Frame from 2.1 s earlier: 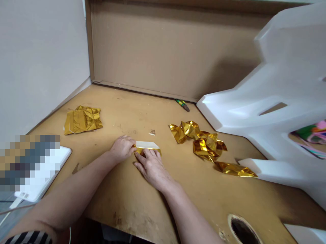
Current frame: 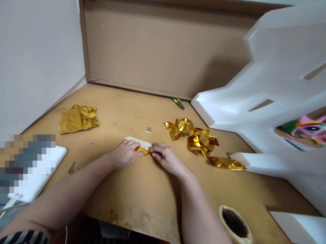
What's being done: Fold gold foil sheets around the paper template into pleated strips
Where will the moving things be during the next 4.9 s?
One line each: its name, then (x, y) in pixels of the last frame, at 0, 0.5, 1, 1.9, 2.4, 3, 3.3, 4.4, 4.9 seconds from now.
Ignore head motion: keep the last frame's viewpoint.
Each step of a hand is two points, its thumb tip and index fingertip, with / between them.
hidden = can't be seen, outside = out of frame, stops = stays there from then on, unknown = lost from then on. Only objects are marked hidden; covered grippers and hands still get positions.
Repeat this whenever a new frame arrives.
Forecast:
left hand: (139, 157)/(143, 155) (138, 158)/(143, 154) (139, 160)/(145, 155) (139, 160)/(145, 156) (138, 160)/(144, 156) (137, 154)/(144, 153) (128, 143)/(136, 142) (127, 140)/(132, 142) (128, 144)/(129, 147)
right hand: (152, 152)/(145, 153) (151, 148)/(149, 151) (149, 147)/(149, 149) (150, 146)/(152, 146) (145, 147)/(149, 143) (147, 146)/(148, 143) (146, 147)/(145, 143) (147, 147)/(145, 147) (145, 151)/(144, 152)

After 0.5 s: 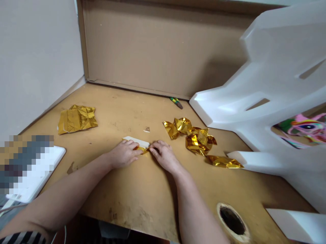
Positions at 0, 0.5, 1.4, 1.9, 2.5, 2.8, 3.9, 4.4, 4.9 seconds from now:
left hand: (137, 158)/(142, 153) (137, 160)/(144, 154) (137, 160)/(144, 155) (137, 160)/(143, 155) (135, 154)/(142, 153) (126, 142)/(135, 141) (126, 140)/(130, 142) (127, 143)/(128, 146) (138, 151)/(140, 150)
right hand: (150, 147)/(148, 150) (148, 147)/(148, 148) (149, 145)/(151, 146) (144, 146)/(147, 143) (146, 146)/(146, 142) (145, 146)/(144, 142) (145, 147)/(143, 147) (144, 150)/(143, 152) (142, 151)/(142, 152)

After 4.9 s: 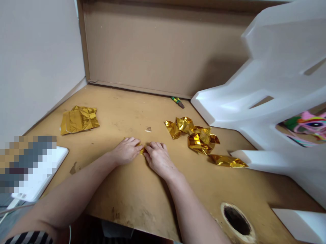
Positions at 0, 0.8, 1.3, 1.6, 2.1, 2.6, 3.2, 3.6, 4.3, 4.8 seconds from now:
left hand: (140, 151)/(142, 150) (139, 151)/(139, 150) (133, 145)/(130, 147) (131, 148)/(128, 147) (132, 149)/(133, 150) (137, 150)/(138, 149) (135, 150)/(134, 149) (132, 151)/(130, 149) stops
right hand: (144, 151)/(144, 152) (143, 152)/(140, 146) (146, 153)/(144, 151) (146, 153)/(145, 151) (145, 153)/(145, 150) (139, 154)/(140, 148) (141, 153)/(143, 149) (147, 154)/(146, 150) stops

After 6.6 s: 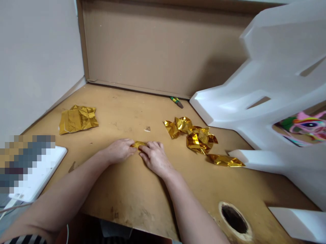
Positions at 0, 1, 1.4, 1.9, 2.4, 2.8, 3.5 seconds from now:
left hand: (134, 153)/(134, 153) (131, 151)/(131, 154) (134, 153)/(133, 154) (138, 162)/(143, 151) (129, 153)/(131, 153) (143, 165)/(142, 142) (142, 168)/(138, 143)
right hand: (141, 151)/(139, 148) (144, 157)/(144, 155) (149, 156)/(149, 159) (135, 155)/(136, 143) (130, 160)/(137, 142) (132, 162)/(136, 141) (134, 156)/(141, 139)

